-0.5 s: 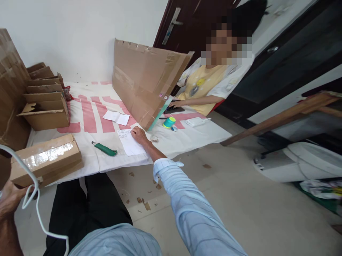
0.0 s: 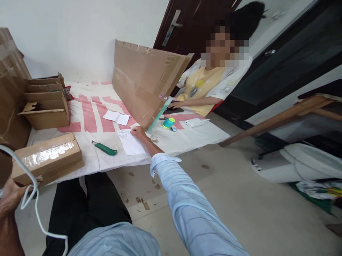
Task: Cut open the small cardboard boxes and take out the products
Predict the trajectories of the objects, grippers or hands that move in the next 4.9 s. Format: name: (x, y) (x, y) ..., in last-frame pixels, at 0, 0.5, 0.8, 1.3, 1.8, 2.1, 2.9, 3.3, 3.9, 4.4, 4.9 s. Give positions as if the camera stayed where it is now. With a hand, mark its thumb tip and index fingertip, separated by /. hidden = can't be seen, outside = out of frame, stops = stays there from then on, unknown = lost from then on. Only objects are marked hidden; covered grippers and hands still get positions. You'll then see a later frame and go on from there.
small taped cardboard box: (48, 160) (49, 159) (50, 159) (56, 163) (62, 166) (62, 167) (61, 169) (60, 169) (61, 169) (57, 170) (54, 170)
green utility knife: (105, 149) (105, 149) (105, 149) (105, 149) (107, 151) (110, 145) (60, 158) (53, 161) (39, 163) (96, 136) (93, 153)
left hand: (39, 182)/(32, 170) (39, 180)/(37, 172) (40, 180)/(30, 159) (44, 183)/(25, 159) (49, 186)/(27, 163) (50, 189)/(29, 166) (52, 192)/(31, 170) (52, 192)/(32, 172) (49, 191)/(31, 170) (43, 192)/(28, 169) (27, 182)/(25, 163)
right hand: (132, 132)/(132, 135) (131, 132)/(130, 133) (135, 129)/(132, 130) (109, 147)/(108, 144) (104, 155)/(105, 153) (108, 148)/(108, 147) (56, 160)/(60, 162) (50, 161)/(56, 164) (45, 160)/(54, 158) (99, 134)/(100, 135) (95, 147)/(94, 144)

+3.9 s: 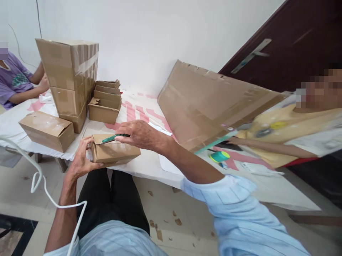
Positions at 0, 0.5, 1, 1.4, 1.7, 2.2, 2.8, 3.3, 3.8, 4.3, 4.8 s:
small taped cardboard box: (115, 150) (109, 150) (108, 149) (108, 147) (109, 149) (108, 149) (110, 150) (111, 151) (111, 150) (114, 151) (114, 151)
green utility knife: (114, 138) (153, 134) (139, 149) (145, 154) stops
purple product packet: hidden hidden hidden hidden (113, 147) (113, 147) (111, 148) (110, 148) (109, 149) (119, 140) (118, 129)
left hand: (102, 163)/(95, 142) (96, 162)/(90, 141) (92, 149)/(89, 135) (95, 157)/(88, 133) (91, 157)/(88, 134) (98, 159)/(89, 134) (98, 160)/(89, 135) (99, 160)/(89, 135) (99, 160)/(89, 135) (100, 156)/(91, 133) (109, 139)/(108, 122)
right hand: (115, 138)/(118, 140) (155, 134)/(153, 136) (140, 145)/(137, 143) (129, 147)/(128, 145) (129, 166)/(129, 166) (118, 153)/(114, 154) (122, 149)/(122, 147) unknown

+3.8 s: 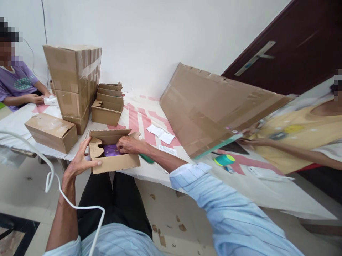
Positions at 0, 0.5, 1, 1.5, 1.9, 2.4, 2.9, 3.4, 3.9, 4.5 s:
small taped cardboard box: (113, 151) (116, 153) (116, 152) (116, 152) (116, 152) (116, 152) (116, 152) (116, 152) (120, 149) (121, 148)
purple product packet: (111, 150) (122, 141) (121, 131) (113, 112) (112, 112) (124, 91) (126, 90) (109, 100) (106, 115) (108, 125)
left hand: (101, 161)/(92, 136) (102, 157)/(94, 135) (112, 140)/(111, 124) (109, 115)/(108, 108) (109, 113)/(107, 112) (114, 93)/(113, 79) (119, 95)/(116, 79) (104, 109)/(97, 97) (100, 123)/(98, 113) (104, 133)/(103, 125)
right hand: (122, 151)/(122, 154) (128, 134)/(128, 137) (130, 113)/(126, 119) (121, 105)/(116, 111) (121, 107)/(116, 112) (142, 92)/(127, 91) (142, 90)/(131, 83) (126, 122)/(125, 115) (132, 138)/(130, 137) (134, 137)/(128, 137)

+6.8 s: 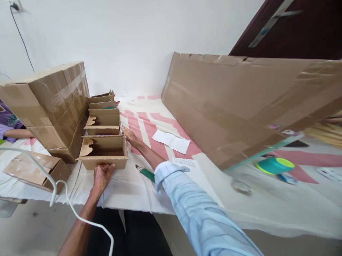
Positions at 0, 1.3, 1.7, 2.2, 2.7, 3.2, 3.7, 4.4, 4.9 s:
small taped cardboard box: (104, 151) (101, 135) (99, 132) (99, 137) stops
green utility knife: (148, 174) (148, 174) (151, 177) (150, 176) (153, 175) (152, 178) (153, 175) (154, 178) (153, 175)
open cardboard box: (103, 122) (103, 112) (101, 112) (98, 117) stops
left hand: (115, 164)/(111, 175) (110, 144)/(109, 152) (111, 138)/(110, 144) (108, 164)/(107, 165) (106, 191)/(106, 186) (109, 215)/(112, 205) unknown

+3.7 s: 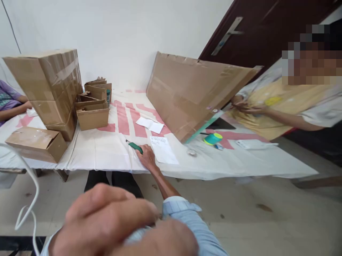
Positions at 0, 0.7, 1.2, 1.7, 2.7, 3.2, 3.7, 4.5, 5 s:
green utility knife: (136, 147) (136, 149) (136, 147) (136, 147) (136, 147) (139, 150) (139, 151) stops
small taped cardboard box: (36, 144) (36, 144) (40, 142) (62, 147) (98, 149) (113, 149) (114, 148) (113, 148) (111, 152)
right hand: (138, 150)/(138, 149) (138, 152)/(138, 151) (138, 151)/(138, 149) (138, 150)/(138, 148) (138, 150)/(138, 149) (138, 151)/(138, 150) (138, 152)/(138, 151) (143, 143)/(140, 143) (103, 144)/(102, 145)

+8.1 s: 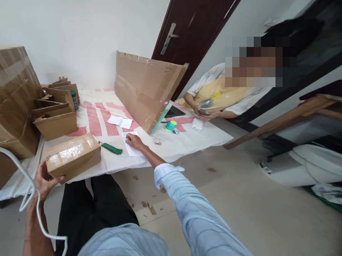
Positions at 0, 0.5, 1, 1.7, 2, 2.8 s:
green utility knife: (111, 148) (111, 148) (111, 148) (112, 158) (110, 154) (108, 153)
small taped cardboard box: (73, 156) (74, 157) (78, 159) (82, 160) (78, 164) (74, 168)
left hand: (64, 175)/(50, 159) (66, 176)/(51, 160) (66, 177)/(50, 159) (71, 181)/(55, 159) (63, 186)/(50, 167) (56, 186)/(51, 170)
right hand: (127, 142)/(126, 141) (127, 142)/(126, 143) (127, 145)/(126, 146) (114, 151)/(114, 151) (112, 154)/(112, 153) (112, 155)/(111, 152)

